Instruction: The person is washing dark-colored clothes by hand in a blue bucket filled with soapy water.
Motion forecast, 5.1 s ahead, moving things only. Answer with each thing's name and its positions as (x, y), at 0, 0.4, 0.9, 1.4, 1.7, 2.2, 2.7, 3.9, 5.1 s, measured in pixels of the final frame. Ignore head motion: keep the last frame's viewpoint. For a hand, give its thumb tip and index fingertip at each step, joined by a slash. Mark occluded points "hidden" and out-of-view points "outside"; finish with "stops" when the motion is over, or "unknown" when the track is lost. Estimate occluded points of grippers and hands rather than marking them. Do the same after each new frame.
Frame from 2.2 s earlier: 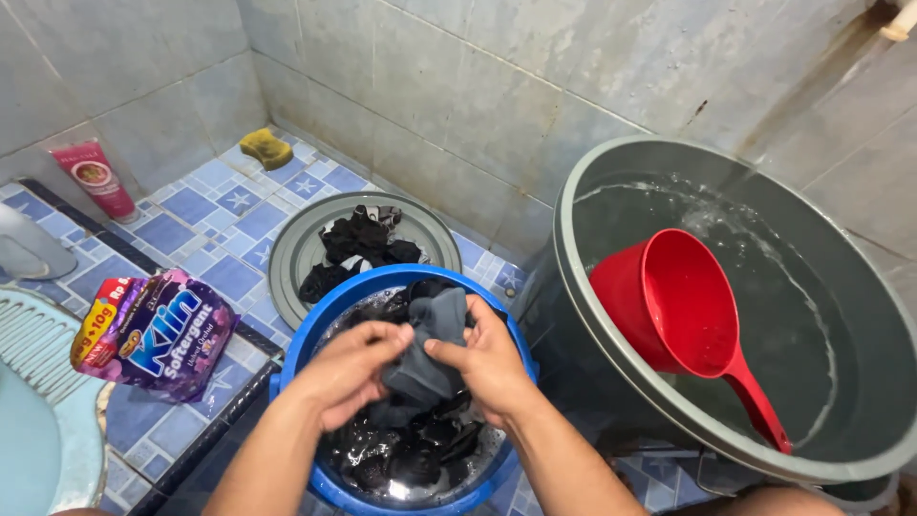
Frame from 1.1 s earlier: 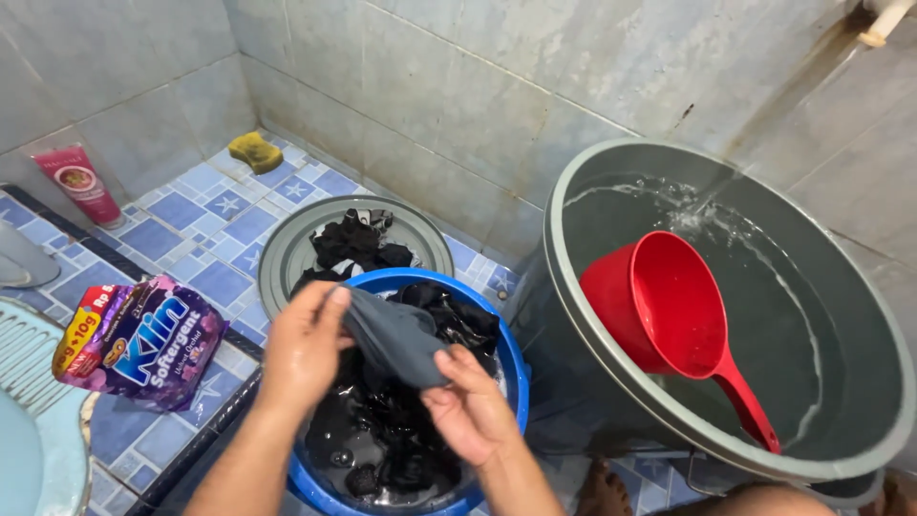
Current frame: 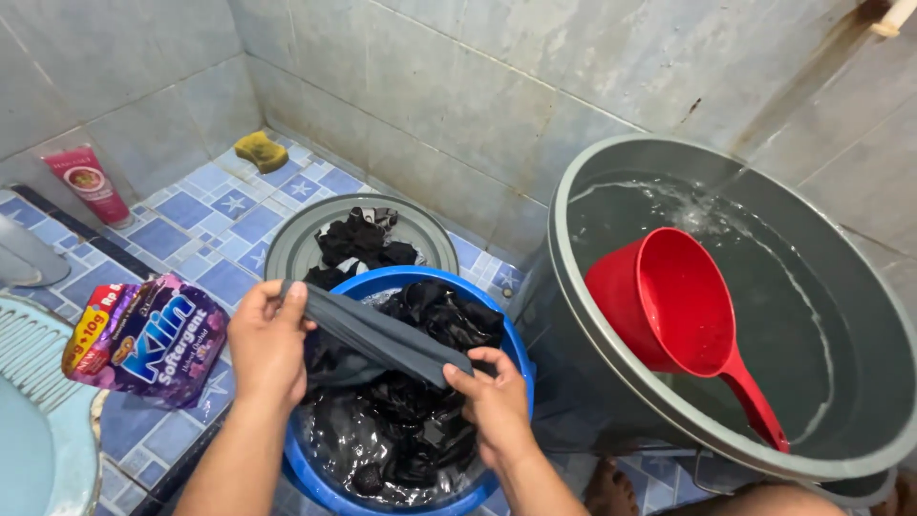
dark gray underwear with light waistband: (375, 338) (403, 337) (404, 362) (415, 371) (402, 358) (401, 348) (389, 377) (405, 339) (394, 355)
left hand: (305, 289)/(304, 287) (391, 367)/(399, 362) (416, 335)/(404, 351) (403, 313)/(385, 327) (383, 329)/(364, 330) (315, 309)/(337, 331) (313, 286)/(362, 304) (366, 369)/(362, 295) (370, 386)/(367, 332)
right hand: (450, 370)/(468, 351) (444, 354)/(461, 287) (431, 333)/(424, 321) (431, 350)/(467, 352) (438, 351)/(435, 338) (451, 332)/(485, 330) (437, 372)/(430, 388) (433, 360)/(452, 298) (422, 389)/(407, 370)

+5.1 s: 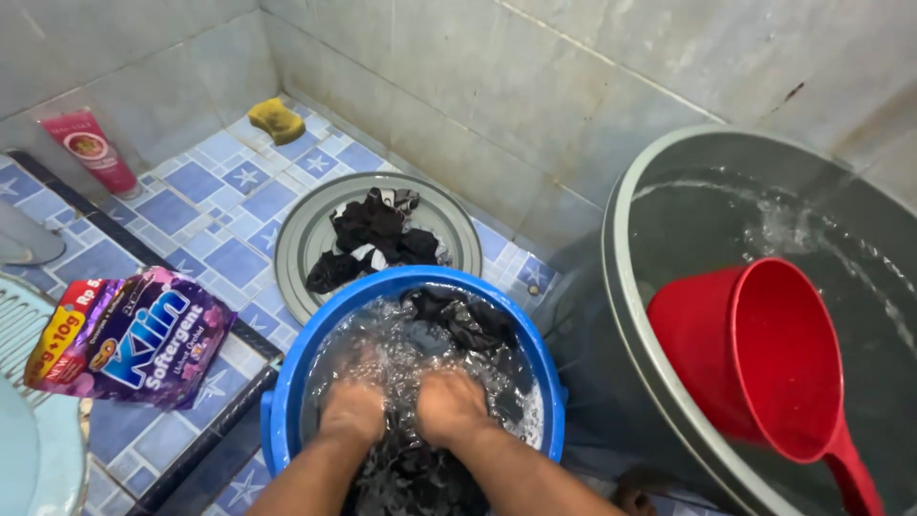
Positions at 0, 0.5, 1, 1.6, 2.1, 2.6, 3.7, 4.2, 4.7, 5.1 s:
dark gray underwear with light waistband: (405, 365) (417, 371) (399, 395) (410, 403) (403, 395) (454, 422) (425, 420) (385, 357) (388, 358) (389, 411)
left hand: (377, 398)/(376, 337) (378, 363)/(385, 369) (326, 381)/(334, 355) (394, 414)/(392, 386) (385, 411)/(354, 399) (431, 411)/(448, 426) (389, 352)/(377, 361) (380, 378)/(367, 352) (382, 414)/(380, 387) (350, 338)/(399, 349)
right hand: (435, 409)/(419, 384) (476, 362)/(465, 351) (475, 365)/(461, 367) (428, 415)/(467, 357) (426, 393)/(428, 364) (461, 363)/(459, 400) (431, 406)/(418, 400) (429, 416)/(391, 368) (415, 375)/(396, 356) (389, 357)/(379, 387)

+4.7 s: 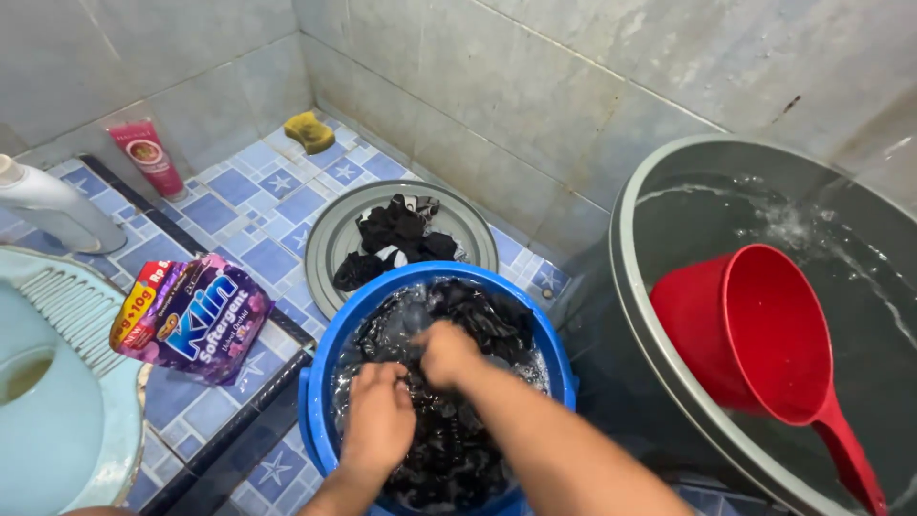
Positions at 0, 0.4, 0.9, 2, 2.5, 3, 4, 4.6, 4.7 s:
dark gray underwear with light waistband: (407, 341) (411, 380) (460, 389) (420, 326) (452, 371) (455, 383) (437, 344) (425, 330) (414, 331)
left hand: (402, 390)/(399, 366) (375, 317)/(419, 328) (470, 356)/(483, 367) (395, 356)/(404, 358) (445, 349)/(467, 362) (443, 349)/(465, 368) (417, 288)/(427, 273) (379, 263)/(384, 265) (356, 247)/(368, 255)
right hand: (432, 358)/(414, 341) (412, 328)/(403, 356) (466, 321)/(459, 345) (435, 295)/(429, 298) (465, 318)/(463, 346) (475, 317)/(470, 342) (469, 320)/(482, 322) (491, 314)/(518, 328) (477, 324)/(506, 337)

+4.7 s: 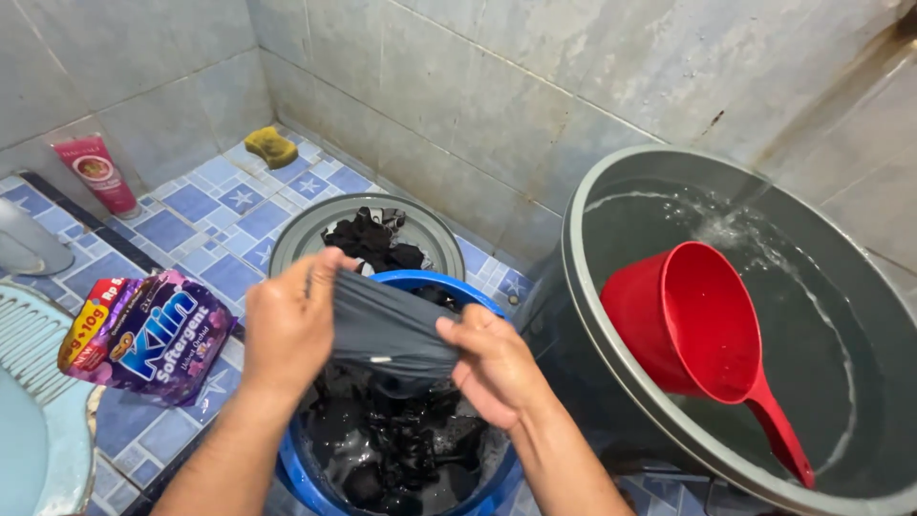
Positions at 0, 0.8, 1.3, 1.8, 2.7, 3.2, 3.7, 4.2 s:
dark gray underwear with light waistband: (391, 330) (431, 313) (413, 372) (445, 379) (420, 364) (409, 361) (398, 336) (384, 329)
left hand: (337, 251)/(347, 260) (404, 366)/(408, 346) (422, 330)/(439, 341) (388, 330)/(382, 337) (391, 361)/(383, 355) (384, 358)/(385, 322) (354, 291)/(373, 295) (338, 260)/(371, 263)
right hand: (450, 323)/(477, 335) (446, 322)/(439, 286) (448, 334)/(438, 343) (487, 318)/(458, 329) (507, 272)/(491, 279) (453, 321)/(448, 335) (465, 282)/(471, 308) (427, 379)/(431, 356)

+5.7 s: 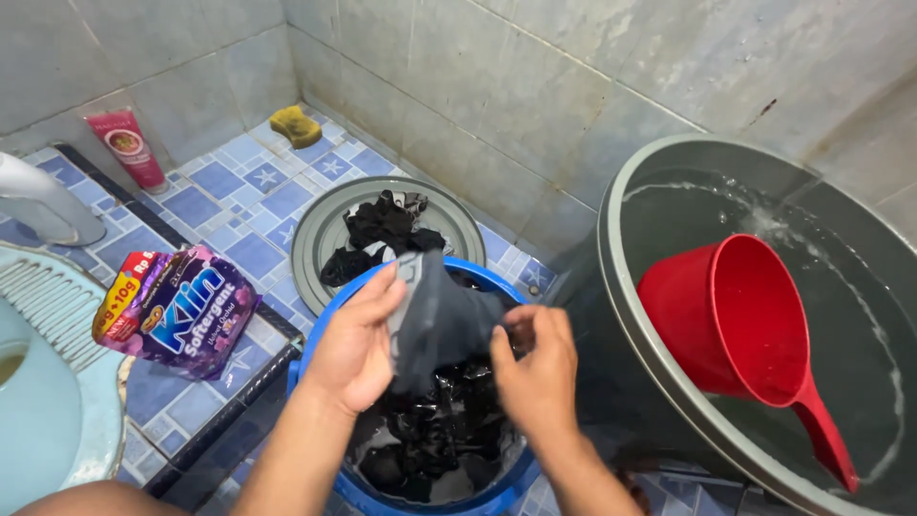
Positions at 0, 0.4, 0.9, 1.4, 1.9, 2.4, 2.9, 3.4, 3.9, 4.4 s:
dark gray underwear with light waistband: (437, 322) (461, 323) (448, 325) (420, 306) (410, 294) (436, 309) (441, 308) (419, 343) (416, 324) (435, 314)
left hand: (396, 286)/(419, 269) (431, 329)/(423, 249) (408, 306)/(409, 263) (406, 283)/(429, 266) (402, 277)/(422, 253) (444, 361)/(426, 361) (403, 280)/(411, 288) (422, 295)/(431, 244) (413, 300)/(409, 221) (359, 275)/(360, 211)
right hand: (498, 330)/(513, 317) (477, 336)/(458, 336) (535, 305)/(509, 325) (446, 356)/(439, 327) (418, 356)/(422, 328) (501, 284)/(485, 319) (515, 263)/(493, 288) (427, 370)/(416, 361) (452, 372)/(447, 377) (539, 276)/(521, 261)

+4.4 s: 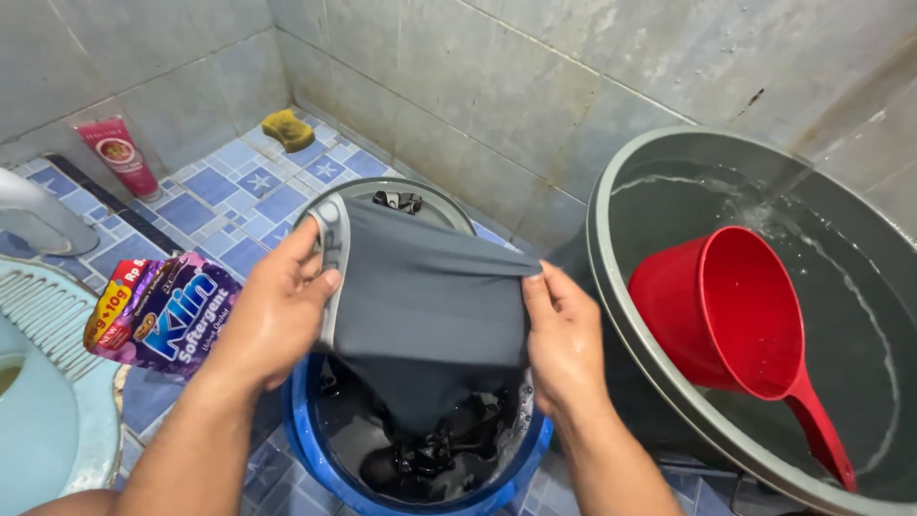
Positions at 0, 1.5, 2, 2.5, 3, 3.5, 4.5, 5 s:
dark gray underwear with light waistband: (424, 312) (397, 340) (400, 336) (418, 323) (413, 339) (403, 368) (420, 350) (408, 380)
left hand: (346, 275)/(347, 211) (372, 377)/(374, 321) (379, 380)/(381, 368) (371, 320)/(365, 306) (409, 337)/(424, 351) (392, 331)/(404, 340) (423, 387)/(411, 361) (395, 318)/(424, 344)
right hand: (528, 272)/(510, 258) (430, 389)/(418, 365) (433, 390)/(424, 365) (483, 316)/(468, 307) (416, 343)/(414, 369) (384, 369)/(372, 394) (424, 388)/(423, 362) (419, 361)/(406, 359)

